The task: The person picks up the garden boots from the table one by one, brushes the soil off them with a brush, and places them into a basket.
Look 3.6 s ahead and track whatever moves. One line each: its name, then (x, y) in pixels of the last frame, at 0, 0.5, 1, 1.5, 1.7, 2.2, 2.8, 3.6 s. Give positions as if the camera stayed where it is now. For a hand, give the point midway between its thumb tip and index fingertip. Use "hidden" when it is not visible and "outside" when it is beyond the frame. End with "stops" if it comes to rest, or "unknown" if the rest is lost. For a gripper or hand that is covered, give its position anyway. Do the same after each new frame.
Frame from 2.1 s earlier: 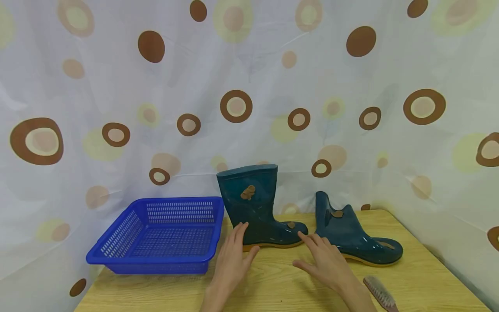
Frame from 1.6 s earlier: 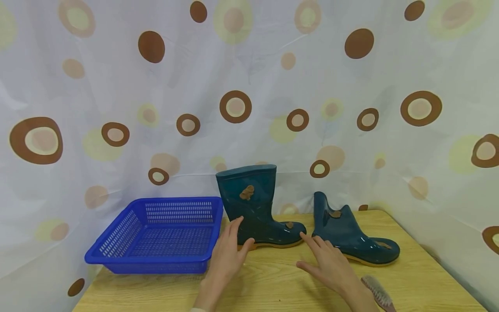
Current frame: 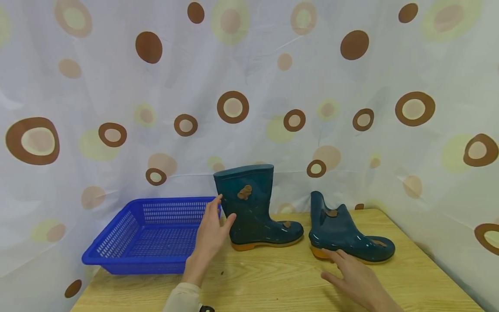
left hand: (235, 202) (230, 196) (230, 190) (229, 183) stops
right hand: (323, 259) (336, 265) (348, 268) (360, 274) (365, 277) (376, 284) (384, 291) unknown

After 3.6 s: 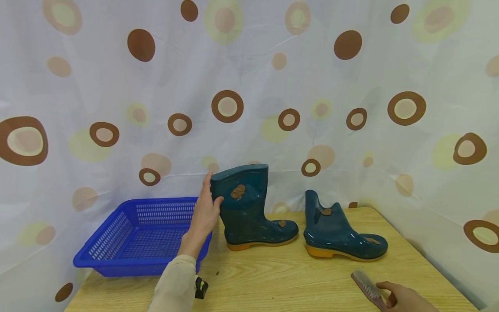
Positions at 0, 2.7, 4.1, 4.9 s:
teal rubber boot: (246, 213) (246, 217) (246, 230) (252, 245)
pink scrub brush: hidden (366, 281) (325, 251) (306, 242)
left hand: (224, 182) (227, 188) (229, 197) (227, 206)

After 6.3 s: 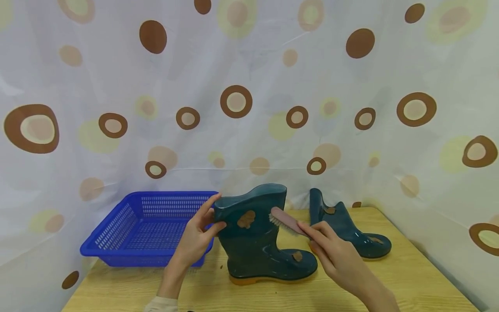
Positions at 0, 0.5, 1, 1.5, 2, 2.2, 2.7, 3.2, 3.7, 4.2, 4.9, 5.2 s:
pink scrub brush: (292, 224) (281, 223) (273, 221) (272, 219) (269, 217) (269, 217) (270, 221) (270, 228) (274, 223) (268, 219) (269, 229) (267, 225)
right hand: (308, 231) (297, 230) (289, 225) (285, 223) (283, 221) (283, 221) (285, 224) (285, 230) (289, 226) (284, 223) (284, 231) (283, 228)

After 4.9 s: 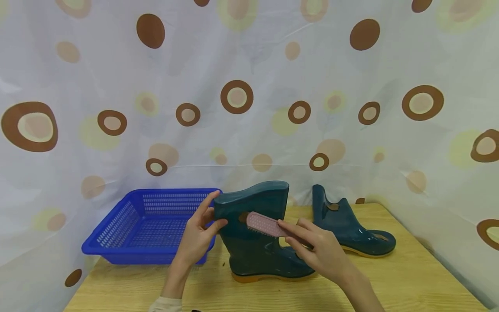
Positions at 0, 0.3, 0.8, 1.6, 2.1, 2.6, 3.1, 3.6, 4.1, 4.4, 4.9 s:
pink scrub brush: (272, 227) (270, 223) (267, 214) (268, 227) (267, 223) (266, 221) (267, 228) (269, 229) (265, 219) (262, 225) (263, 234)
right hand: (287, 229) (286, 226) (283, 218) (283, 230) (285, 226) (282, 225) (283, 231) (287, 231) (281, 222) (278, 227) (279, 235)

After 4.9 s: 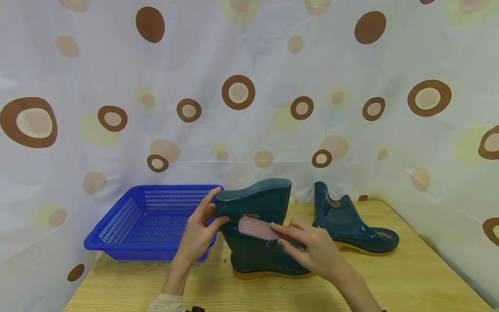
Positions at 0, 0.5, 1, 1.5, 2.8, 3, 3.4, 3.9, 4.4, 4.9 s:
pink scrub brush: (264, 231) (267, 222) (264, 231) (266, 243) (288, 240) (291, 240) (298, 241) (303, 242) (306, 244) (308, 248)
right hand: (280, 232) (283, 226) (280, 232) (281, 242) (302, 241) (305, 241) (310, 243) (315, 243) stops

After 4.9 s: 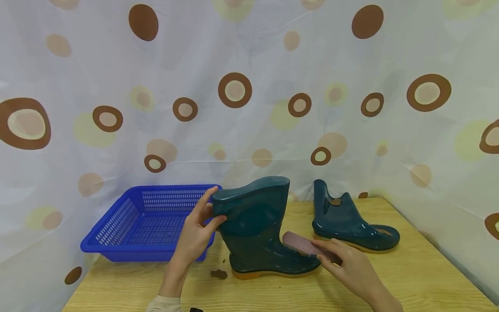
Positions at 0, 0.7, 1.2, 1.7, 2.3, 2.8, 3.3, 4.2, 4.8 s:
pink scrub brush: (307, 247) (312, 250) (316, 251) (320, 251) (314, 247) (320, 250) (332, 244) (329, 251) (342, 250)
right hand: (317, 245) (323, 249) (328, 251) (331, 251) (327, 249) (331, 250) (340, 246) (340, 253) (351, 252)

